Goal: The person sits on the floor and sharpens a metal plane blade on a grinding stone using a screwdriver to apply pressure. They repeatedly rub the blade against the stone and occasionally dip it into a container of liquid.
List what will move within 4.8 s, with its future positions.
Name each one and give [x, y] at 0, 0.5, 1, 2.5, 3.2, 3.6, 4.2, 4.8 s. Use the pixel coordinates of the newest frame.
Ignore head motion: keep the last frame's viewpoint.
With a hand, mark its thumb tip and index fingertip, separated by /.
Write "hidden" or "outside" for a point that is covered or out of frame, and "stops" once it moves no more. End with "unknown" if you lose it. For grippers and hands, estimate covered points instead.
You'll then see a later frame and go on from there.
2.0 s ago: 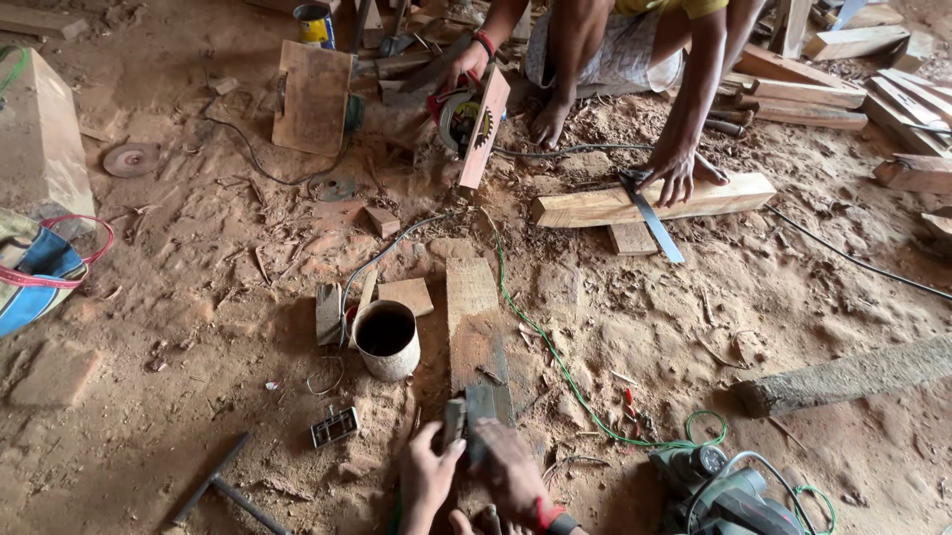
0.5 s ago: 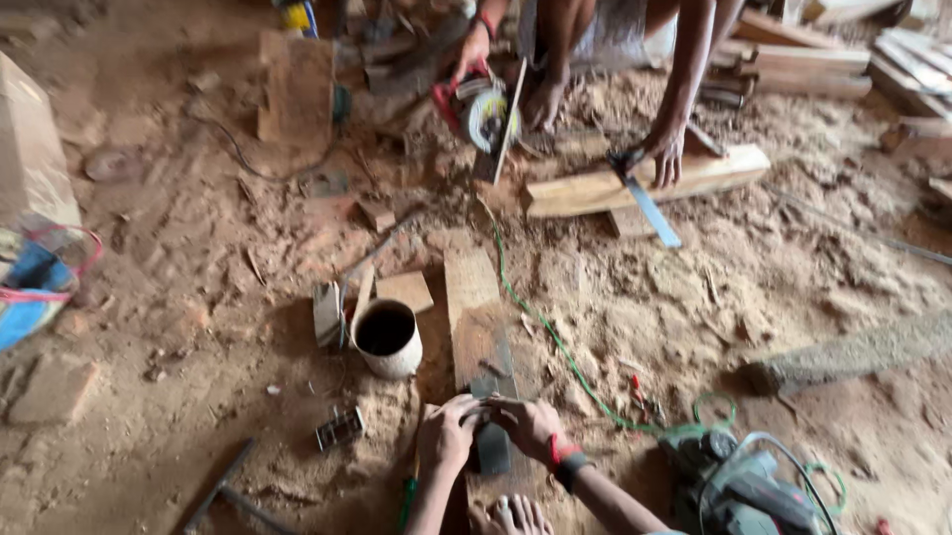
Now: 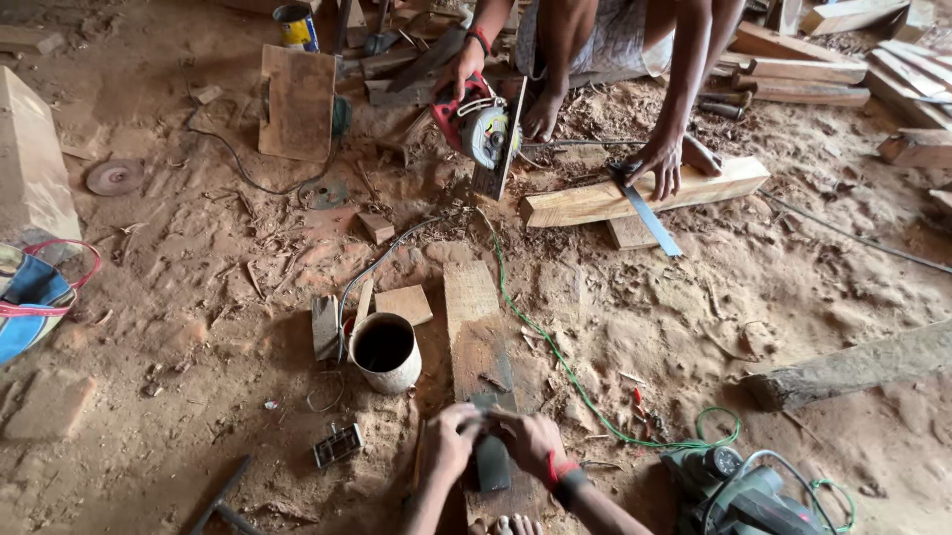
metal plane blade: [483, 421] [485, 393] [488, 395] [483, 416] [484, 416] [480, 407] [479, 410] [486, 434]
left hand: [475, 425]/[474, 418] [477, 402]/[475, 394] [482, 406]/[480, 395] [469, 414]/[469, 399] [491, 410]/[470, 395] [474, 411]/[466, 392] [472, 406]/[467, 396] [483, 429]/[476, 413]
right hand: [494, 428]/[488, 415] [500, 404]/[493, 394] [505, 401]/[495, 389] [496, 418]/[490, 415] [496, 425]/[488, 413] [494, 415]/[485, 409] [497, 421]/[491, 413] [501, 439]/[494, 426]

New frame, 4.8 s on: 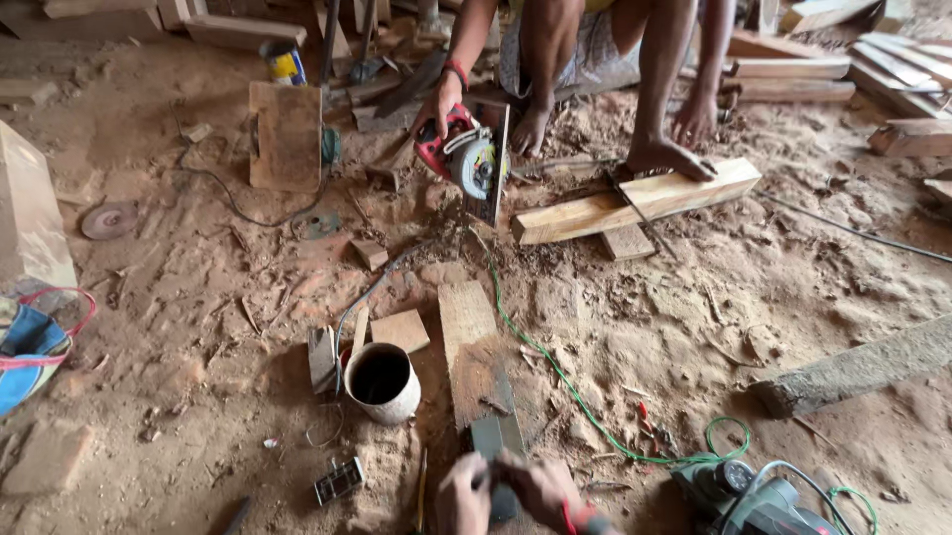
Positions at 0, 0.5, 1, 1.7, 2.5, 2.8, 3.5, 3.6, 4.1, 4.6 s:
metal plane blade: [489, 471] [493, 466] [497, 475] [504, 504] [495, 424] [505, 503] [496, 438] [499, 444] [483, 440] [492, 466]
left hand: [486, 465]/[479, 449] [493, 457]/[486, 445] [488, 473]/[485, 459] [485, 500]/[493, 490] [475, 430]/[487, 422] [484, 492]/[491, 490] [479, 439]/[488, 426] [481, 453]/[496, 434] [475, 440]/[478, 437] [468, 474]/[484, 461]
right hand: [504, 476]/[497, 463] [508, 470]/[499, 453] [511, 476]/[503, 462] [517, 504]/[503, 497] [503, 438]/[499, 430] [523, 510]/[510, 489] [509, 449]/[503, 441] [516, 449]/[512, 439] [497, 451]/[491, 437] [502, 477]/[494, 466]

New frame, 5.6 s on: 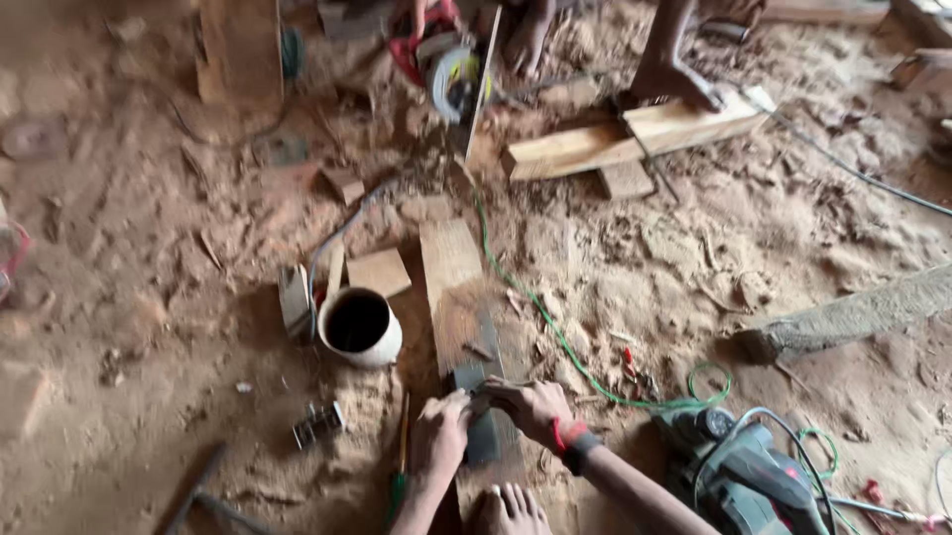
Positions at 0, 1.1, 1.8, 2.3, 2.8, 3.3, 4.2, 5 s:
metal plane blade: [480, 398] [481, 400] [474, 417] [471, 436] [470, 413] [466, 413] [468, 409] [467, 478]
left hand: [466, 417]/[464, 407] [469, 411]/[471, 396] [472, 423]/[465, 407] [466, 431]/[460, 412] [467, 424]/[454, 401] [457, 410]/[452, 392] [458, 419]/[455, 398] [475, 467]/[458, 446]
right hand: [499, 407]/[491, 393] [494, 408]/[485, 396] [487, 423]/[478, 407] [491, 439]/[475, 420] [488, 455]/[472, 440] [479, 415]/[468, 403] [479, 413]/[476, 400] [483, 471]/[472, 448]

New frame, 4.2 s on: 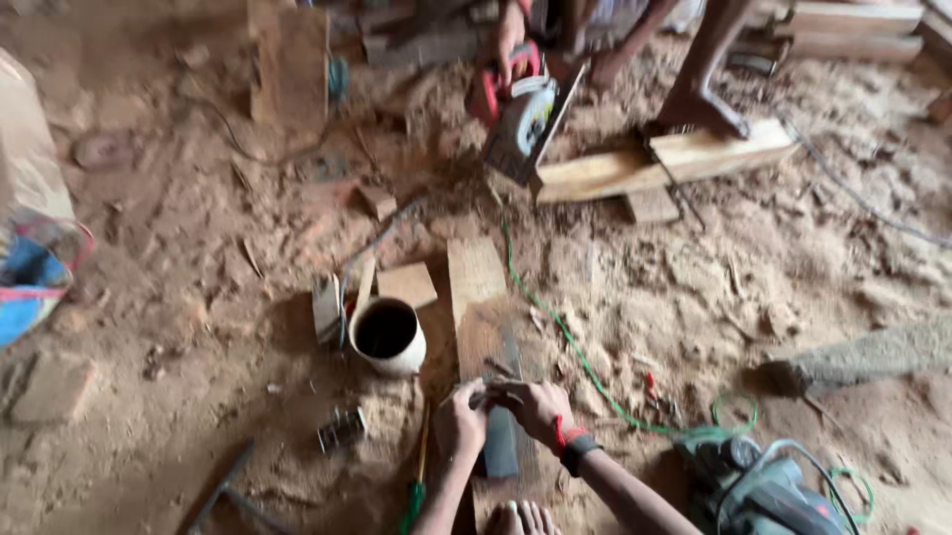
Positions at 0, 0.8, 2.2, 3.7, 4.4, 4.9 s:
metal plane blade: [489, 394] [485, 461] [488, 403] [489, 389] [486, 451] [486, 447]
left hand: [479, 402]/[477, 382] [493, 450]/[478, 429] [474, 408]/[473, 389] [477, 395]/[476, 378] [489, 437]/[485, 425] [495, 450]/[474, 417]
right hand: [500, 398]/[498, 386] [501, 456]/[492, 432] [504, 409]/[491, 393] [505, 395]/[496, 383] [507, 452]/[495, 432] [503, 461]/[490, 434]

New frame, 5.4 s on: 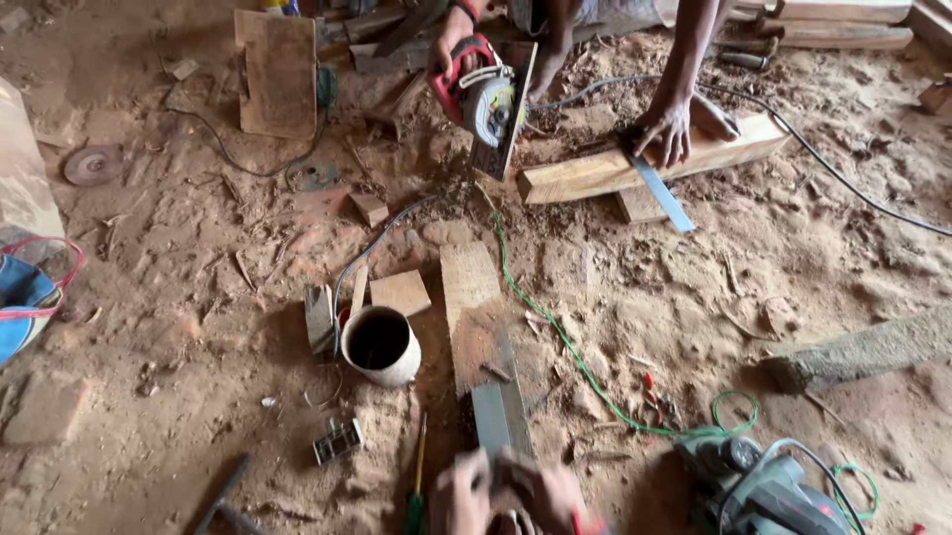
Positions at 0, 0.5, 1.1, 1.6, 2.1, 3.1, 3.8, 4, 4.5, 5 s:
metal plane blade: [494, 473] [498, 476] [491, 481] [495, 486] [493, 486] [493, 470] [488, 413] stops
left hand: [492, 468]/[485, 438] [494, 460]/[487, 435] [494, 448]/[487, 424] [502, 453]/[497, 430] [507, 468]/[498, 445] [489, 461]/[489, 454] [477, 425]/[475, 411] [481, 414]/[480, 407] [465, 387]/[470, 384] [483, 418]/[478, 407]
right hand: [506, 476]/[497, 456] [509, 483]/[500, 465] [507, 478]/[495, 449] [510, 483]/[498, 458] [508, 477]/[499, 450] [503, 471]/[495, 456] [504, 426]/[497, 412] [502, 422]/[498, 409] [501, 410]/[496, 396] [500, 423]/[491, 405]

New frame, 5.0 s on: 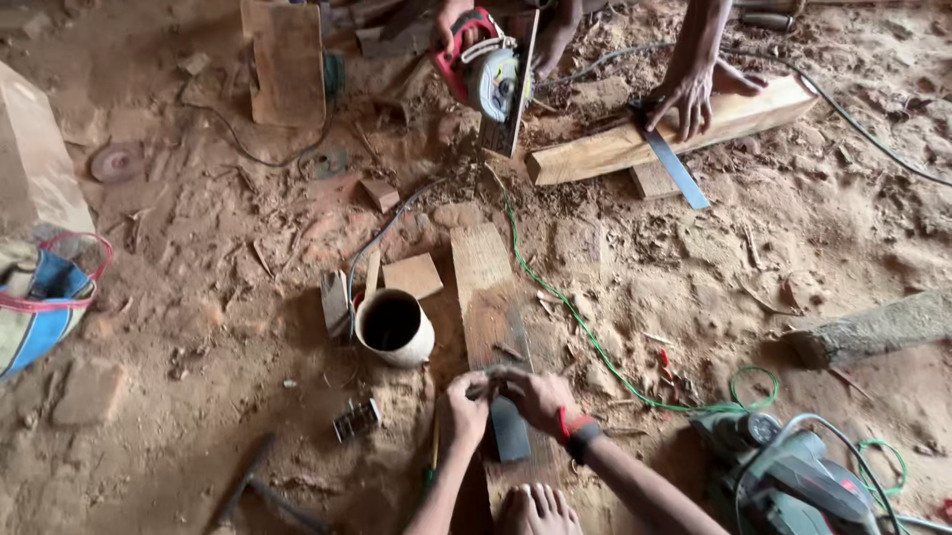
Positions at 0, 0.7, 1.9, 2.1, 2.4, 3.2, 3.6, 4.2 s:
metal plane blade: [491, 386] [500, 464] [498, 393] [501, 404] [500, 397] [500, 425] [496, 373] [517, 420]
left hand: [491, 391]/[485, 380] [509, 446]/[500, 439] [487, 407]/[489, 393] [498, 406]/[493, 395] [493, 402]/[493, 390] [497, 422]/[498, 421] [492, 382]/[492, 372] [509, 413]/[507, 400]
right hand: [505, 396]/[496, 378] [516, 464]/[504, 438] [517, 399]/[507, 393] [518, 418]/[508, 394] [520, 406]/[511, 392] [519, 433]/[509, 414] [515, 376]/[509, 363] [534, 424]/[523, 401]

